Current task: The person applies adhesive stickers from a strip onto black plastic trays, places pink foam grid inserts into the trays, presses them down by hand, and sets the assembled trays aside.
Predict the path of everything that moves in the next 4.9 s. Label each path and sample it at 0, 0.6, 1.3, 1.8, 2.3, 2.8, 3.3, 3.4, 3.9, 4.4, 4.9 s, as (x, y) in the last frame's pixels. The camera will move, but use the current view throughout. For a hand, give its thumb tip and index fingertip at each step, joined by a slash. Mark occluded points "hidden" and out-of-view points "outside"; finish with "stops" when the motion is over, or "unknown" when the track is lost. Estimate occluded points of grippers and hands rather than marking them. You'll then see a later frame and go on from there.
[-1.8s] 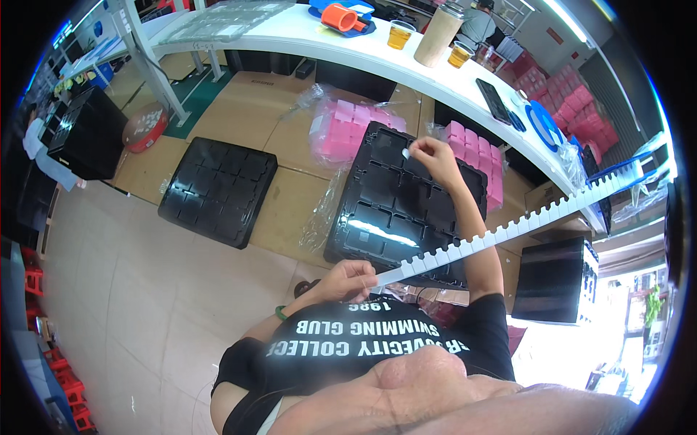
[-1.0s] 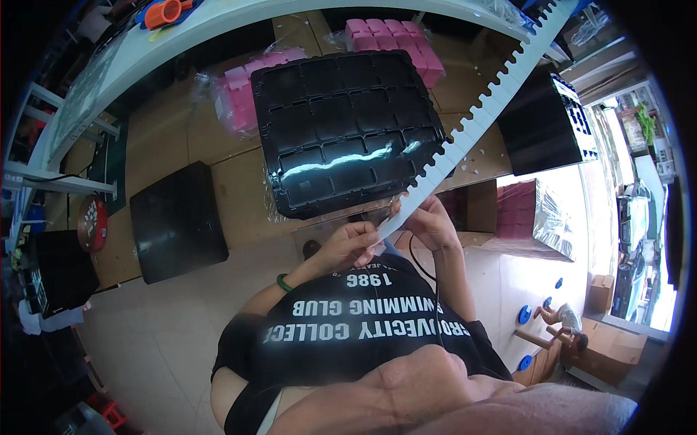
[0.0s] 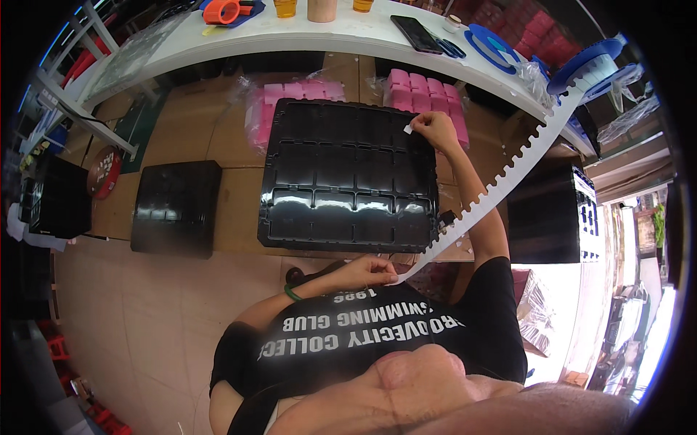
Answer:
white notched sticker strip: (509, 181) (505, 191) (500, 142) stops
pink foam grid insert: hidden hidden hidden hidden (298, 115) (280, 86) (348, 67) (359, 69) (367, 131) (366, 160) (363, 164)
left hand: (394, 280)/(391, 285) (396, 283)/(392, 288) (310, 275)/(319, 277) (274, 133)/(273, 130) (282, 150)/(283, 144) (293, 69)/(290, 66) (353, 45)/(351, 42) (352, 51)/(350, 48) (305, 144)/(311, 140) (294, 196)/(305, 191) (290, 208)/(302, 199)
right hand: (414, 126)/(415, 125) (408, 131)/(411, 129) (468, 209)/(466, 208) (478, 261)/(479, 256) (483, 313)/(487, 311) (397, 123)/(403, 104) (370, 68)/(381, 55) (392, 71)/(397, 57) (437, 162)/(434, 152) (430, 221)/(426, 210) (427, 224)/(423, 210)

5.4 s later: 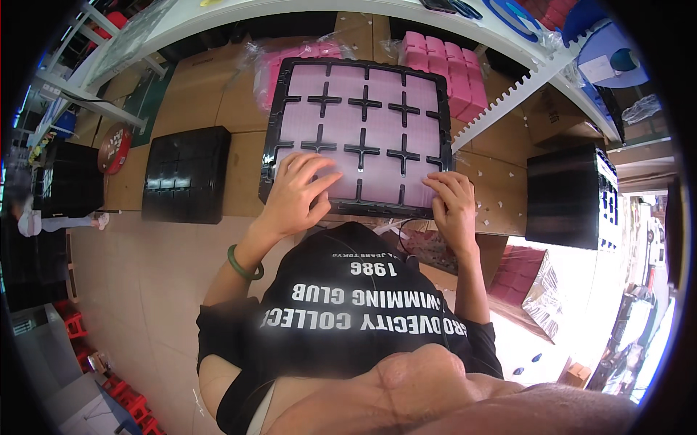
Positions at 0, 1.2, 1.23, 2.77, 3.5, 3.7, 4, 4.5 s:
left hand: (321, 197)/(335, 178) (286, 172)/(277, 163) (285, 172)/(276, 161) (278, 132)/(258, 111) (307, 76)/(280, 58) (307, 76)/(277, 59) (281, 123)/(250, 97) (285, 184)/(258, 138)
right hand: (440, 199)/(430, 182) (434, 179)/(434, 166) (434, 178)/(434, 166) (428, 152)/(450, 115) (420, 87)/(441, 73) (418, 88)/(442, 72) (428, 140)/(454, 111) (422, 196)/(454, 148)

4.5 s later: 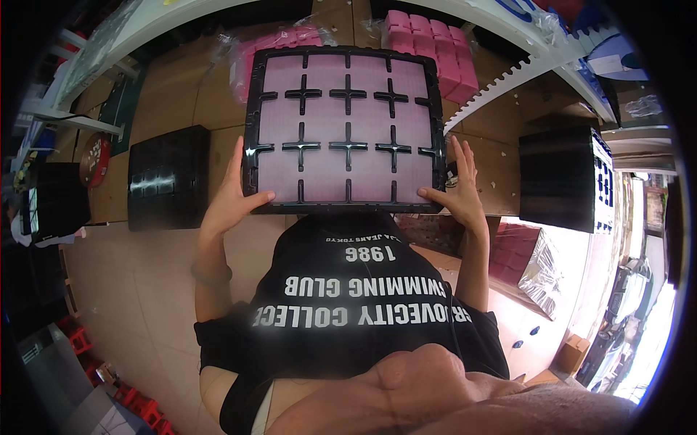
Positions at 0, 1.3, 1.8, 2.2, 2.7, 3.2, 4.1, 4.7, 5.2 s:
white notched sticker strip: (506, 84) (506, 84) (506, 84) (513, 84) (451, 110) (466, 120) (465, 132) (478, 139) (448, 145)
black plastic tray: (347, 125) (124, 119) (165, 179) (164, 171) stops
small white sticker: hidden hidden hidden hidden hidden (421, 174) (387, 162) hidden hidden
left hand: (274, 188)/(239, 140) (130, 192)/(124, 181) (207, 198)/(204, 191) (220, 154)/(211, 137) (416, 195)/(422, 202) (398, 210)/(400, 221) (396, 218)/(396, 228) (394, 217)/(397, 222) (358, 212)/(362, 222)
right hand: (420, 189)/(453, 137) (426, 169)/(443, 136) (458, 171)/(469, 144) (455, 119)/(454, 111) (450, 171)/(439, 156) (413, 174)/(412, 171) (395, 159)/(396, 153) (452, 205)/(452, 202) (385, 200)/(379, 192)

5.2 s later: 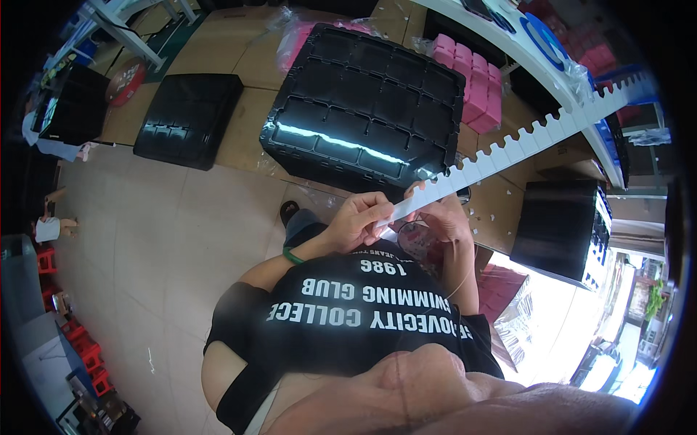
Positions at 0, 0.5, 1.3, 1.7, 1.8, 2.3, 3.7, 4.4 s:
white notched sticker strip: (512, 153) (484, 158) (483, 159) (487, 152) (488, 151) (490, 149) (509, 145) (519, 138)
small white sticker: (417, 196) (301, 133) stops
small white sticker: hidden hidden hidden hidden hidden hidden (370, 72) (347, 53)
left hand: (386, 210)/(386, 222) (349, 200)/(346, 212) (347, 194)/(342, 206) (356, 197)/(350, 208) (360, 197)/(355, 208) (373, 205)/(368, 218) (364, 200)/(359, 211) (355, 166)/(350, 177)
right hand: (414, 205)/(411, 196) (312, 130)/(314, 125) (312, 136)/(312, 132) (314, 133)/(315, 130) (313, 133)/(313, 129) (305, 124)/(307, 120) (379, 68)/(378, 67) (351, 49)/(355, 47)

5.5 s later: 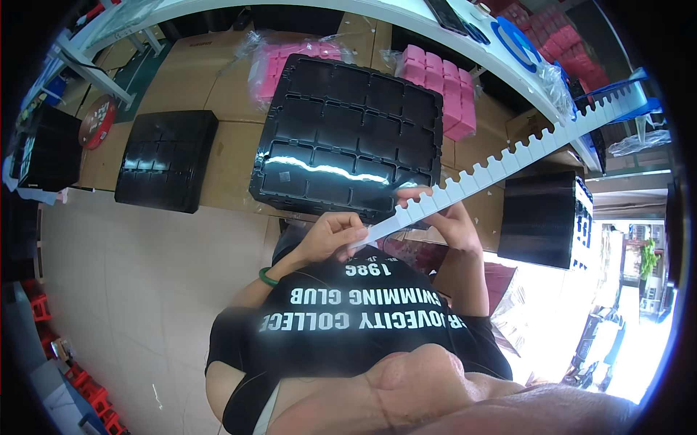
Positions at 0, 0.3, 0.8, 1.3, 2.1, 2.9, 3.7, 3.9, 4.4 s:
white notched sticker strip: (501, 170) (500, 166) (506, 171) (508, 175) (509, 158) (510, 132) stops
pink foam grid insert: hidden hidden hidden hidden hidden (275, 62) (305, 74) (299, 69) (321, 38)
small white sticker: (403, 207) (418, 178) (419, 105) (415, 101) hidden hidden hidden hidden hidden
left hand: (362, 232)/(359, 241) (364, 237)/(362, 246) (369, 231)/(364, 241) (397, 247)/(392, 254) (86, 288)/(79, 280) (264, 52)/(270, 47) (293, 81)/(294, 84) (286, 68)/(288, 71) (331, 23)/(332, 21)
right hand: (418, 211)/(409, 204) (427, 174)/(424, 174) (426, 102)/(426, 101) (420, 104)/(420, 101) (453, 194)/(453, 191) (430, 282)/(429, 281) (455, 299)/(455, 297) (467, 263)/(467, 260) (409, 93)/(414, 79)

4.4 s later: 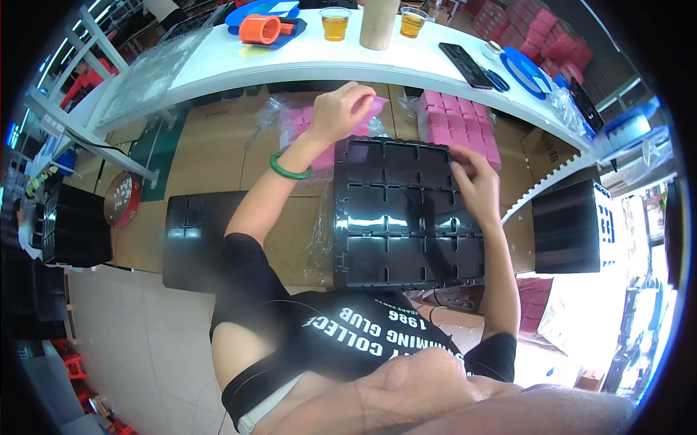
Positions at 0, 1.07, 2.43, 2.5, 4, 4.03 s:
pink foam grid insert: (362, 115) (436, 163) (410, 194) (409, 195) (401, 199) (400, 200)
left hand: (368, 98)/(368, 95) (393, 166)/(402, 162) (369, 236)/(369, 217) (369, 240)/(368, 221) (362, 268)/(359, 260) (361, 269)/(358, 261)
right hand: (454, 165)/(455, 149) (480, 181)/(479, 169) (473, 244)/(473, 236) (472, 246)/(472, 238) (470, 261)/(465, 255) (471, 262)/(466, 256)

